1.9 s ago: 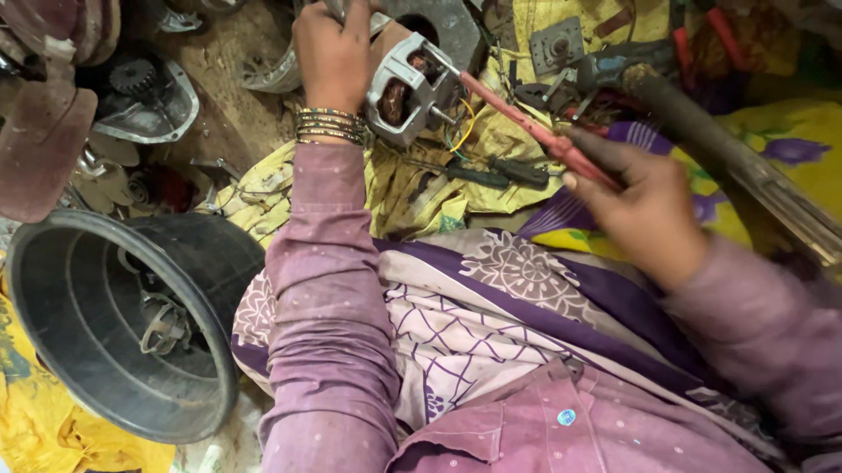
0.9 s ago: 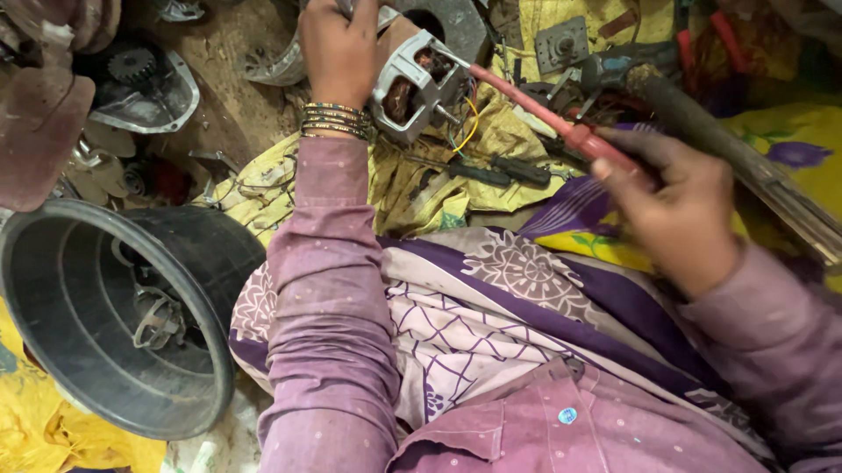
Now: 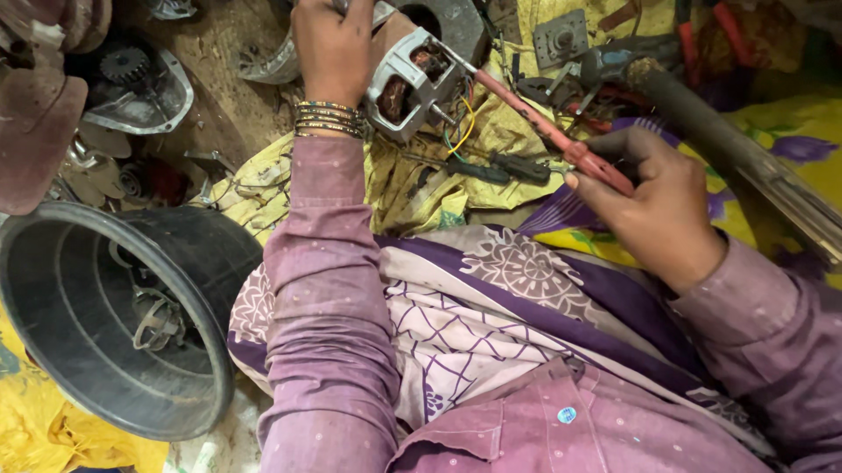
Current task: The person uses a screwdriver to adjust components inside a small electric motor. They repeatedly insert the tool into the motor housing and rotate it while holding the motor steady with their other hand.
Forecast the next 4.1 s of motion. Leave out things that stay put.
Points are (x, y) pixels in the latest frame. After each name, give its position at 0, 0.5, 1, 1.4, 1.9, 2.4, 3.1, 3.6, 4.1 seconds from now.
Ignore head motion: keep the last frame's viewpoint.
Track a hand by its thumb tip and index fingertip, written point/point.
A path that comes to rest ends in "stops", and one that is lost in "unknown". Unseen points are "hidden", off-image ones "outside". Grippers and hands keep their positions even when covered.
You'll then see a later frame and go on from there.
red-handled screwdriver: (542, 125) (538, 125) (526, 135) (522, 137) (525, 142) (508, 128) (496, 101) (493, 99) (555, 147)
small steel hand tool: (339, 5) (343, 6) (344, 6) (341, 7) (368, 5) (370, 4) (368, 3) (372, 8) (376, 18)
left hand: outside/(353, 8) outside/(354, 10) outside/(353, 12) outside/(360, 9) outside/(386, 11) outside/(377, 16) outside/(372, 9) stops
right hand: (574, 179)/(589, 154) (567, 174)/(588, 147) (559, 173)/(557, 173) (535, 159)/(539, 173) (528, 155)/(538, 172) (508, 146)/(521, 156) (496, 119)/(511, 104) (488, 114)/(503, 103) (536, 60)/(530, 59)

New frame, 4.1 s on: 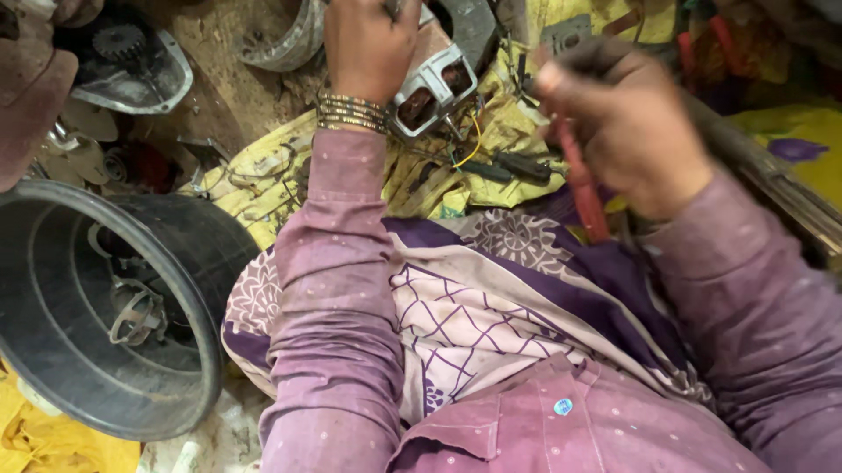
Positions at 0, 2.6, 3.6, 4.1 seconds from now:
red-handled screwdriver: (568, 147) (540, 155) (531, 154) (530, 152)
right hand: (557, 61)/(550, 60) (602, 180)/(572, 203) (535, 162)/(531, 174) (521, 143)/(523, 148)

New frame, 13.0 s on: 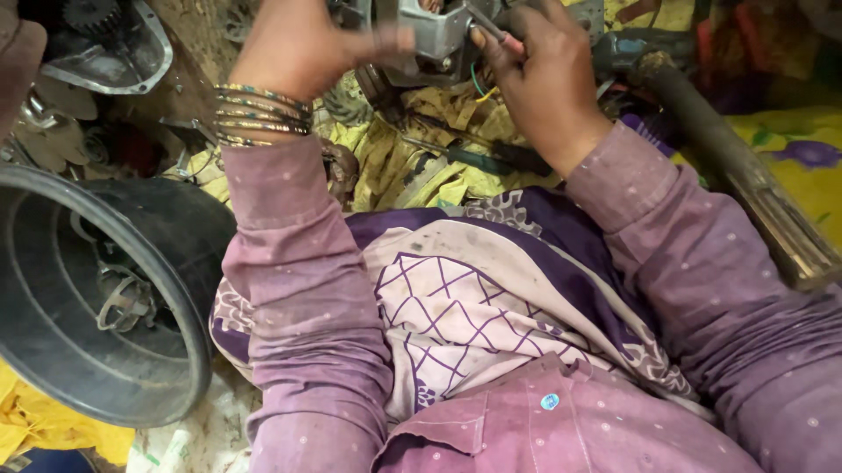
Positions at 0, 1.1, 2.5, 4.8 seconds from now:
red-handled screwdriver: (505, 39) (473, 64) (567, 71) (505, 118)
small electric motor: (424, 33) (420, 41) (410, 19) hidden
left hand: (388, 49)/outside outside outside unknown
right hand: (488, 40)/(508, 32) (456, 82)/(468, 94) (582, 179)/(578, 81) (543, 170)/(538, 126)

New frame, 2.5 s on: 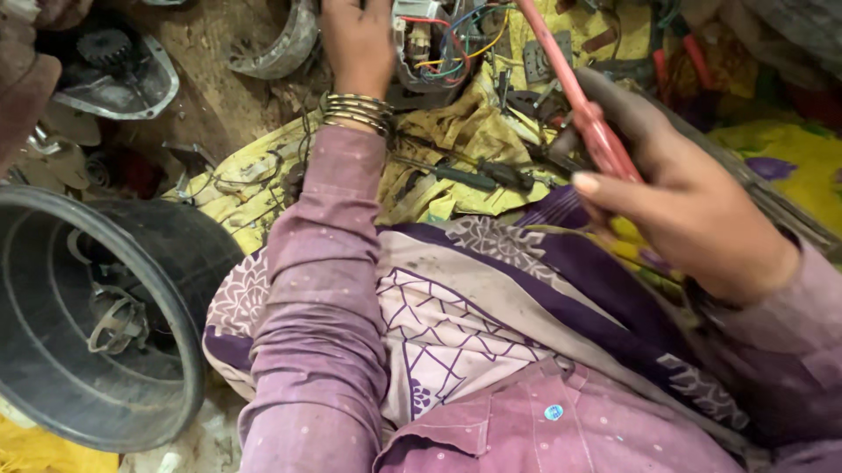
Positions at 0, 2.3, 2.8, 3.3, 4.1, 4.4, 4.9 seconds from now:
red-handled screwdriver: (574, 92) (516, 135) (528, 128) (527, 135) (515, 132) (476, 117) (549, 138)
right hand: (591, 190)/(583, 101) (553, 183)/(546, 143) (572, 170)/(572, 139) (570, 175)/(567, 147) (556, 179)/(560, 148) (550, 177)/(564, 152) (568, 177)/(577, 152)

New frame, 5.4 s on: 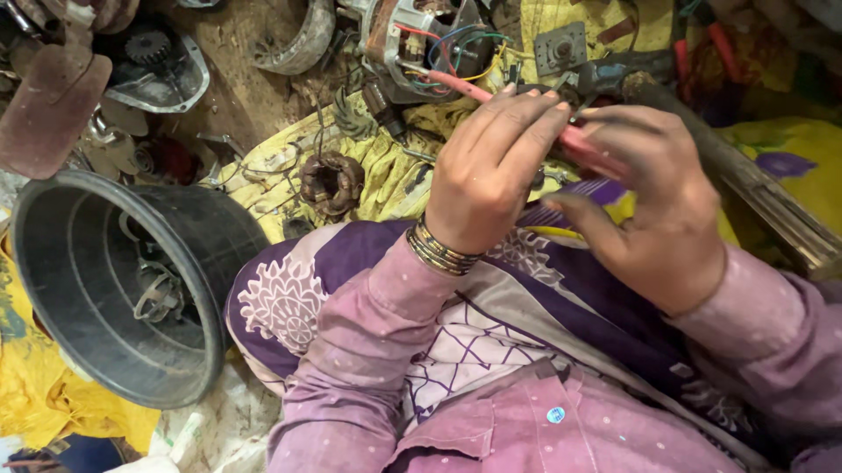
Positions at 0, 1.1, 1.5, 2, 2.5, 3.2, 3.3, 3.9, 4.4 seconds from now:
red-handled screwdriver: (563, 134) (552, 140) (555, 151) (489, 99) (472, 101) (470, 99) stops
left hand: (540, 143)/(560, 100) (540, 141)/(554, 100) (539, 156)/(556, 100) (552, 151)/(576, 81) (551, 151)/(573, 77) (549, 152)/(572, 77) (549, 151)/(574, 77) (550, 152)/(570, 76) (536, 152)/(554, 95)
right hand: (564, 186)/(583, 138) (573, 168)/(572, 124) (596, 189)/(560, 166) (585, 175)/(578, 143) (581, 170)/(580, 135) (579, 169)/(579, 133) (580, 168)/(581, 133) (579, 169)/(579, 134) (565, 167)/(577, 127)

